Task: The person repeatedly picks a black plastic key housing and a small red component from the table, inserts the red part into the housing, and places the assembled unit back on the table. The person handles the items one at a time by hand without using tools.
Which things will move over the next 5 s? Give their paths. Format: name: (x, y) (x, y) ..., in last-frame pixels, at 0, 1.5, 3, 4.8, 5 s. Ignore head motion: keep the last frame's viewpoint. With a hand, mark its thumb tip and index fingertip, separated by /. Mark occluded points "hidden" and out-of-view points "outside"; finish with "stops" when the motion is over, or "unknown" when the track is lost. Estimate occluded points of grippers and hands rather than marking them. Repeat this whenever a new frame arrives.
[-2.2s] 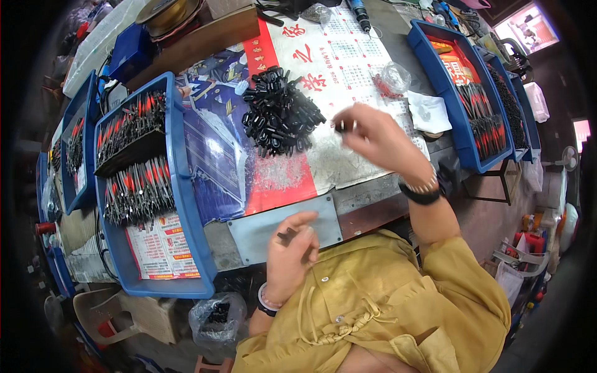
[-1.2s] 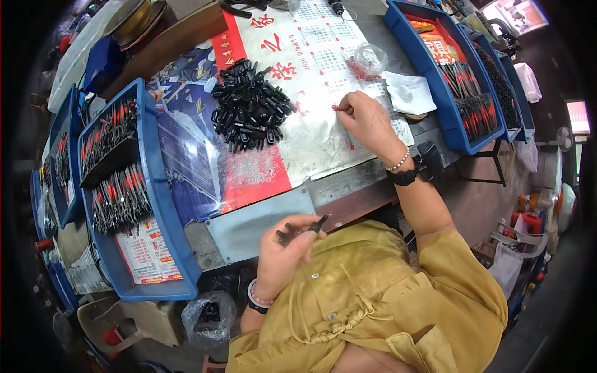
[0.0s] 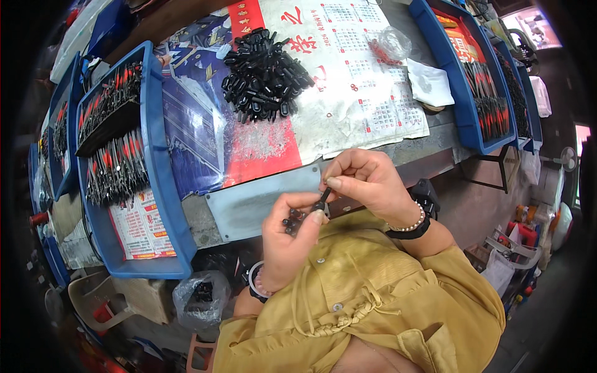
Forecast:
left hand: (316, 212)/(314, 199) (316, 219)/(310, 205) (193, 308)/(204, 288) (299, 193)/(301, 179) (298, 197)/(297, 183)
right hand: (333, 180)/(327, 178) (330, 214)/(329, 207) (229, 308)/(216, 299) (334, 114)/(337, 109) (335, 115)/(337, 110)

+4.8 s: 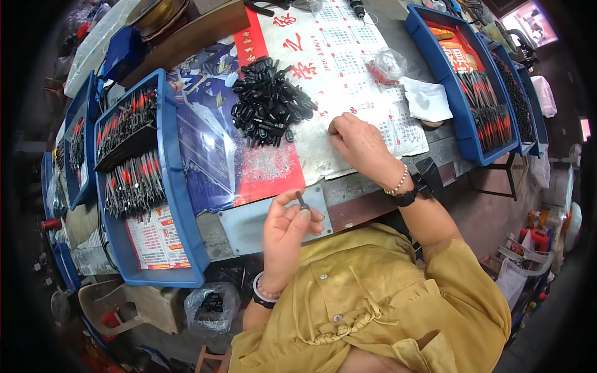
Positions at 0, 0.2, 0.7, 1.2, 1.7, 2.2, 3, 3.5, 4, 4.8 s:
black plastic key housing: (302, 202) (304, 204) (319, 204) (317, 210) (319, 220) (320, 215) (315, 206) (276, 220) (290, 211) (301, 209)
black plastic key housing: hidden hidden hidden hidden hidden hidden hidden hidden (321, 100) (323, 194)
left hand: (302, 211)/(305, 198) (302, 215)/(301, 202) (317, 217)/(313, 202) (315, 223)/(309, 211) (317, 231)/(313, 212) (316, 228)/(311, 211) (313, 220)/(306, 202) (284, 215)/(293, 225) (304, 203)/(313, 187) (318, 202)/(324, 191)
right hand: (335, 136)/(338, 132) (337, 137)/(339, 133) (329, 178)/(323, 176) (323, 193)/(316, 193) (330, 213)/(321, 206) (327, 218)/(326, 210) (330, 198)/(328, 191) (319, 103)/(323, 99) (345, 104)/(339, 102) (333, 189)/(325, 182)

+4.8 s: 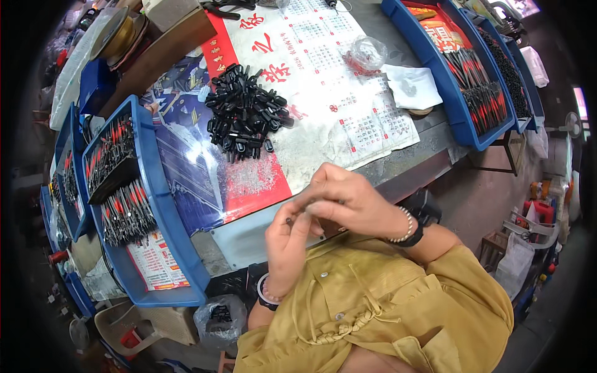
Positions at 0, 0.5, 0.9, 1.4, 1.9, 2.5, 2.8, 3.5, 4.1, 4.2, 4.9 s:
black plastic key housing: (289, 221) (285, 222) (290, 222) (296, 231) (298, 242) (305, 248) (301, 248) (295, 247) (275, 243) (273, 239) (258, 238)
black plastic key housing: (309, 204) (307, 205) (313, 205) (317, 210) (320, 222) (321, 228) (317, 227) (310, 226) (294, 227) (293, 226) (281, 229)
small red ring: (333, 108) (332, 108) hidden hidden hidden hidden (312, 225) (297, 229) (285, 232) (285, 230) hidden
left hand: (305, 213)/(310, 199) (300, 216)/(310, 200) (307, 215)/(316, 201) (314, 223)/(314, 207) (313, 234)/(313, 222) (321, 241)/(311, 215) (317, 239)/(307, 220) (312, 238)/(301, 224) (290, 235)/(286, 221) (287, 234)/(286, 217) (266, 223)/(282, 227)
right hand: (318, 199)/(310, 192) (340, 111)/(343, 109) (348, 113)/(348, 109) (320, 191)/(313, 190) (326, 205)/(319, 203) (327, 226)/(328, 218) (323, 229)/(323, 223) (321, 233)/(319, 227) (306, 227)/(302, 223) (307, 218)/(301, 214) (302, 169)/(291, 148)

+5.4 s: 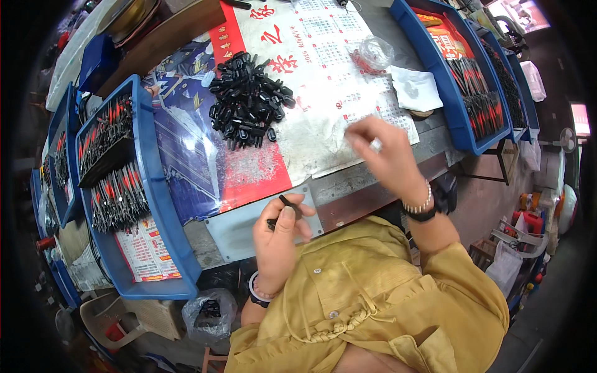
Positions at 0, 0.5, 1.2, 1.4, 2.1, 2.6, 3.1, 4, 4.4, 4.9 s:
black plastic key housing: (271, 226) (275, 233) (287, 240) (287, 244) (288, 251) (284, 251) (278, 239) (281, 233) (283, 237) (272, 238)
black plastic key housing: (272, 221) (277, 224) (288, 229) (288, 232) (287, 238) (283, 238) (278, 227) (280, 227) (282, 232) (274, 231)
black plastic key housing: (290, 206) (296, 208) (316, 212) (316, 216) (314, 215) (308, 215) (305, 212) (283, 222) (286, 226) (277, 226)
black plastic key housing: hidden hidden hidden hidden hidden hidden hidden (311, 192) (301, 209) (296, 211)
small red ring: hidden (345, 116) hidden hidden (314, 208) (308, 210) (304, 215) hidden hidden hidden
left hand: (289, 207)/(300, 198) (297, 216)/(299, 200) (313, 226)/(306, 217) (314, 227)/(306, 214) (312, 232)/(302, 213) (307, 230)/(295, 211) (298, 221)/(295, 207) (296, 212)/(297, 194) (303, 220)/(297, 201) (294, 219)/(300, 211)
right hand: (349, 147)/(348, 137) (348, 111)/(351, 109) (322, 195)/(315, 195) (327, 205)/(320, 201) (322, 216)/(325, 208) (321, 216)/(318, 209) (317, 187)/(317, 179) (314, 207)/(307, 189) (308, 210)/(308, 207) (341, 104)/(345, 103)

